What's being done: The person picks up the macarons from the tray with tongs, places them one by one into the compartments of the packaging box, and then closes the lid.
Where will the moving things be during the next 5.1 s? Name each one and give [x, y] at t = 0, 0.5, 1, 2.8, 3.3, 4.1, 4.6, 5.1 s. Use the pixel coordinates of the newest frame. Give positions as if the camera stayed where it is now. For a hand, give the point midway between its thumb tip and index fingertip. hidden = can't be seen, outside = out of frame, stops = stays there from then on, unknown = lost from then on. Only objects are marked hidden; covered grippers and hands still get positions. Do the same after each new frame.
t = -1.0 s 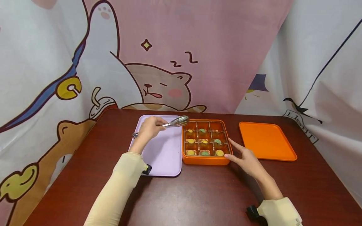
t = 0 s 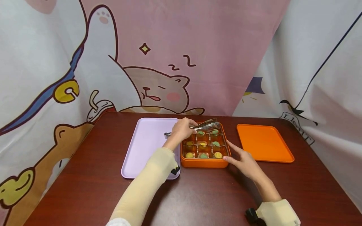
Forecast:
metal tongs: [194, 129] [169, 127] [132, 137] [126, 150] stops
orange box lid: [264, 143] [264, 143] [264, 143] [264, 144] [274, 144] [212, 114] [204, 130] [204, 141]
left hand: [201, 129] [176, 126] [138, 139] [260, 150] [253, 141] [188, 120] [184, 128] [189, 137]
right hand: [230, 149] [229, 148] [230, 149] [298, 151] unknown

